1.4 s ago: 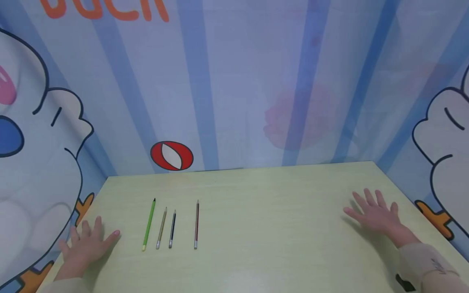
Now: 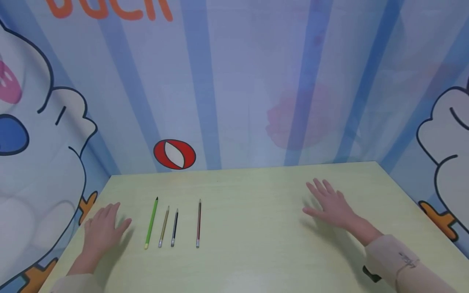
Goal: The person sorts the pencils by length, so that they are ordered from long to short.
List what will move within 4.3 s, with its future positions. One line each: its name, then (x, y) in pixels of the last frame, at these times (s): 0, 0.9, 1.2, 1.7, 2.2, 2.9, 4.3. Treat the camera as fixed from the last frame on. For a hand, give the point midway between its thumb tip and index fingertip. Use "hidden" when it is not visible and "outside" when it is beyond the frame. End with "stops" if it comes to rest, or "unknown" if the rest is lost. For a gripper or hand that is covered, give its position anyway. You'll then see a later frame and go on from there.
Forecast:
left hand: (133, 206) (141, 207) (145, 206) (149, 206) (149, 203) (154, 207) (156, 211)
right hand: (299, 192) (270, 191) (257, 192) (242, 190) (223, 195) (206, 203) (201, 213)

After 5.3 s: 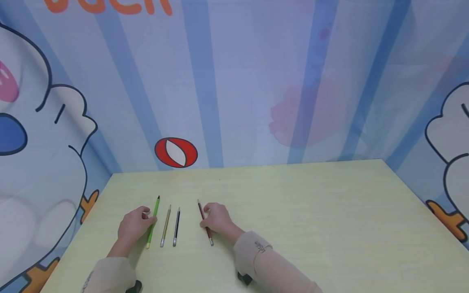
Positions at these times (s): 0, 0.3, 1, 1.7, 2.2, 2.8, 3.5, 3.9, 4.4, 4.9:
green pencil: (154, 221) (154, 222) (154, 223) (161, 216) (199, 209) (229, 217) (243, 223) (247, 217) (255, 212) (256, 211)
dark red pencil: (205, 222) (205, 222) (206, 220) (209, 218) (227, 209) (237, 218) (249, 225) (266, 219) (280, 217) (282, 219)
left hand: (158, 210) (158, 210) (160, 212) (167, 204) (202, 198) (228, 205) (242, 210) (247, 206) (254, 201) (255, 200)
right hand: (205, 213) (206, 213) (206, 211) (208, 210) (226, 203) (236, 211) (246, 216) (262, 211) (274, 209) (276, 209)

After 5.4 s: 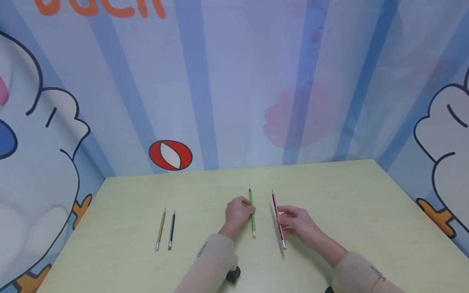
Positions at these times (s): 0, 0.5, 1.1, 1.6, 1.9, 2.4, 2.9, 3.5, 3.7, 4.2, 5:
dark red pencil: (278, 219) (279, 217) (270, 205) (262, 207) (261, 207) (261, 209) stops
right hand: (272, 210) (273, 207) (265, 195) (258, 197) stops

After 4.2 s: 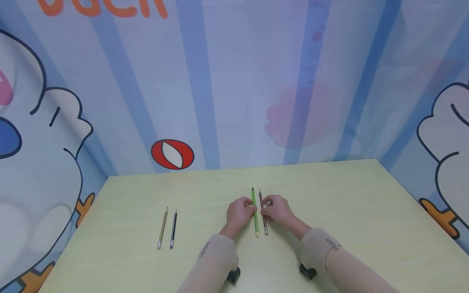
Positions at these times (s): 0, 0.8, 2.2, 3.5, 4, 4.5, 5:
left hand: (252, 201) (245, 198) (181, 200) (164, 219) stops
right hand: (259, 202) (259, 200) (205, 204) (175, 221) (178, 224) (183, 223) (185, 224)

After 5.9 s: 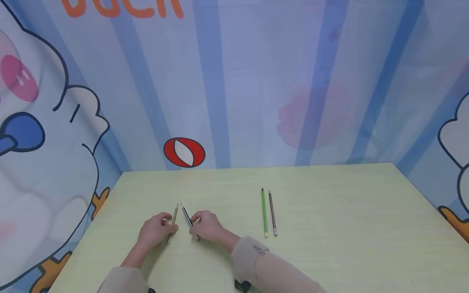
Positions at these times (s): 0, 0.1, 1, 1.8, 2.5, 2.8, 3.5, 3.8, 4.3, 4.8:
yellow pencil: (173, 224) (173, 224) (175, 221) (214, 210) (251, 220) (256, 222) (263, 225) (264, 220) (274, 211) (283, 208)
dark blue pencil: (191, 222) (191, 222) (216, 221) (251, 209) (262, 218) (263, 223) (267, 227) (275, 228) (288, 223) (298, 217)
left hand: (178, 217) (179, 217) (179, 215) (216, 208) (251, 217) (256, 219) (261, 221) (262, 217) (271, 208) (280, 205)
right hand: (194, 221) (194, 222) (219, 223) (250, 212) (260, 221) (261, 226) (265, 229) (272, 230) (285, 224) (294, 220)

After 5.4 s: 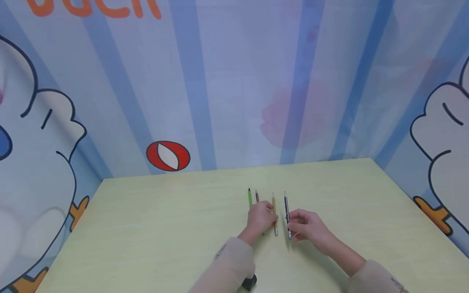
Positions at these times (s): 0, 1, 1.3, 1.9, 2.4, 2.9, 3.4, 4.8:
dark blue pencil: (287, 215) (290, 214) (290, 211) (283, 204) (281, 208) (280, 212) stops
right hand: (283, 216) (285, 216) (285, 211) (279, 202) (277, 205) (276, 208) (276, 209) (278, 211)

